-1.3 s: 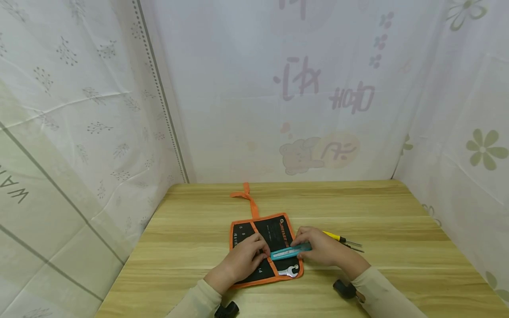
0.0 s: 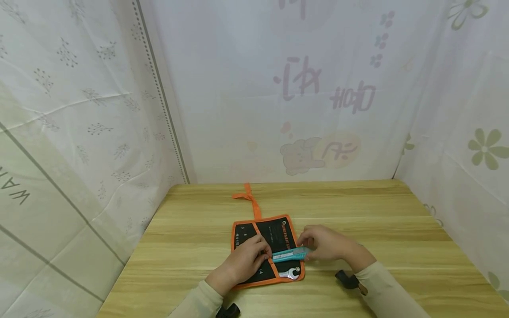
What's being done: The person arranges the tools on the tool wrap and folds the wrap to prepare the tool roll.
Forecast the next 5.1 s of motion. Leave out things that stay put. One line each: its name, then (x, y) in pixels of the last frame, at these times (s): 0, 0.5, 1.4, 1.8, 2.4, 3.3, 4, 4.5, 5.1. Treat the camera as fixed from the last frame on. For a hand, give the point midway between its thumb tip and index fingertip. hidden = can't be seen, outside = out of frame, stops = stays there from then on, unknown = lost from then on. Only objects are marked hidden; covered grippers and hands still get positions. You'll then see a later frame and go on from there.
teal utility knife: (287, 255) (287, 254) (282, 255) (280, 256) (278, 256) stops
right hand: (295, 255) (298, 254) (287, 257) (284, 258) (281, 258) (277, 261) stops

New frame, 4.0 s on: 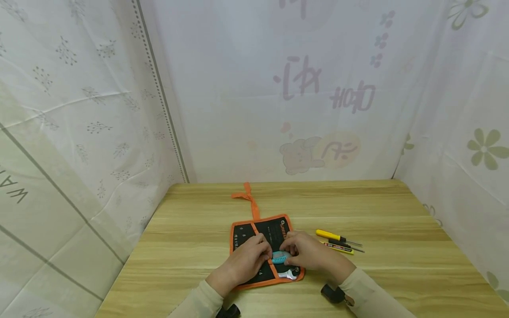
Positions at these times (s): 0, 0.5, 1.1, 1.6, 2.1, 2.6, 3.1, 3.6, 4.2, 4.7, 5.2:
left hand: (265, 259) (264, 260) (262, 256) (259, 252) stops
right hand: (275, 260) (276, 261) (276, 261) (279, 253) (287, 240) (298, 230) (307, 225) (315, 227) (324, 236) (330, 238) (330, 236)

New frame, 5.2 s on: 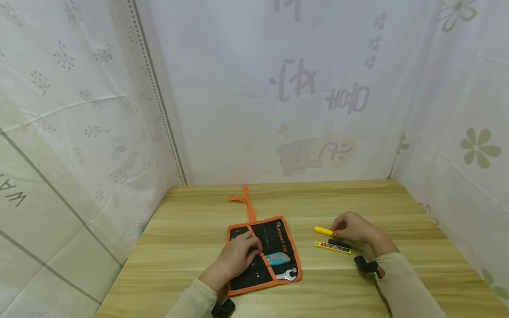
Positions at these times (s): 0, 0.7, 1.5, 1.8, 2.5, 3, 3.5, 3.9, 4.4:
black tool wrap with orange trim: (263, 254) (263, 254) (264, 255) (265, 256) (268, 259) (269, 260) stops
yellow-handled screwdriver: (331, 233) (332, 233) (327, 229) (321, 224) (308, 230) (301, 233) (296, 240) (293, 243) (290, 250)
left hand: (254, 254) (254, 254) (255, 255) (256, 256) (259, 257) (261, 258) stops
right hand: (327, 236) (327, 237) (321, 231) (315, 228) (301, 232) (295, 236) (289, 242) (286, 246) (283, 252)

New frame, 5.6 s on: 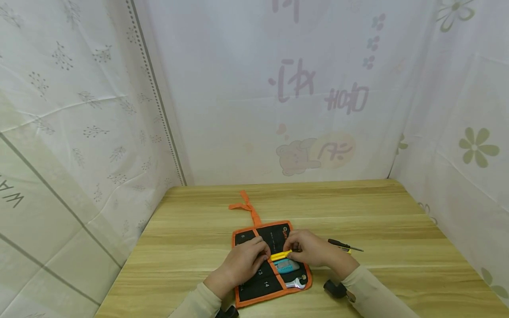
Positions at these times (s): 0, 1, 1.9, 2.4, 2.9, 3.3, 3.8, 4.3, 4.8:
yellow-handled screwdriver: (288, 254) (282, 258) (279, 261) (286, 258) (287, 257) (287, 257) (282, 258) (278, 259) (275, 259)
right hand: (279, 258) (274, 261) (273, 263) (280, 260) (294, 258) (294, 259) (288, 261) (284, 263) (280, 263)

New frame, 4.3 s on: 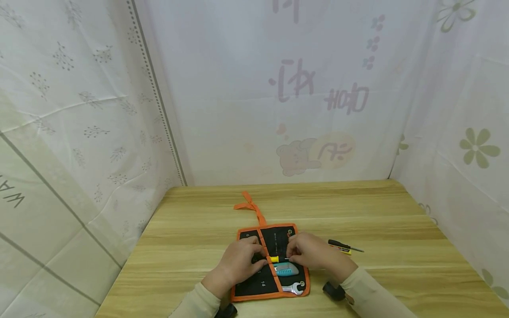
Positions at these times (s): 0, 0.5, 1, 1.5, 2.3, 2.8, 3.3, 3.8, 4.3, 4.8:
left hand: (261, 262) (261, 263) (261, 263) (260, 263) (261, 263) (261, 263) (261, 263) (262, 261) (260, 253) (257, 253)
right hand: (284, 263) (280, 264) (282, 264) (288, 263) (280, 263) (277, 264) (276, 263) (281, 258) (290, 244) (305, 231)

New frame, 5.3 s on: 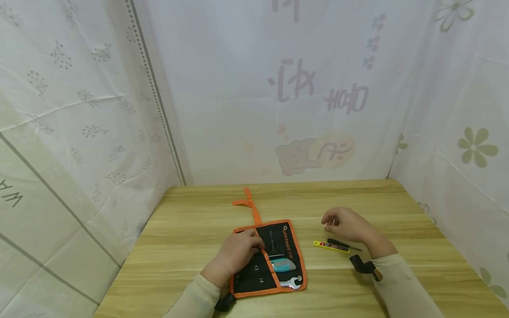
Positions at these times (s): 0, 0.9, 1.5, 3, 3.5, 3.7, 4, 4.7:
black tool wrap with orange trim: (268, 257) (266, 255) (267, 255) (267, 255) (270, 257) (271, 259) (274, 261) (278, 264)
black-handled screwdriver: (340, 244) (339, 243) (338, 241) (331, 226) (317, 224) (312, 226) (305, 229) (295, 240)
right hand: (319, 228) (338, 247) (336, 245) (328, 230) (313, 228) (307, 229) (299, 233) (290, 243)

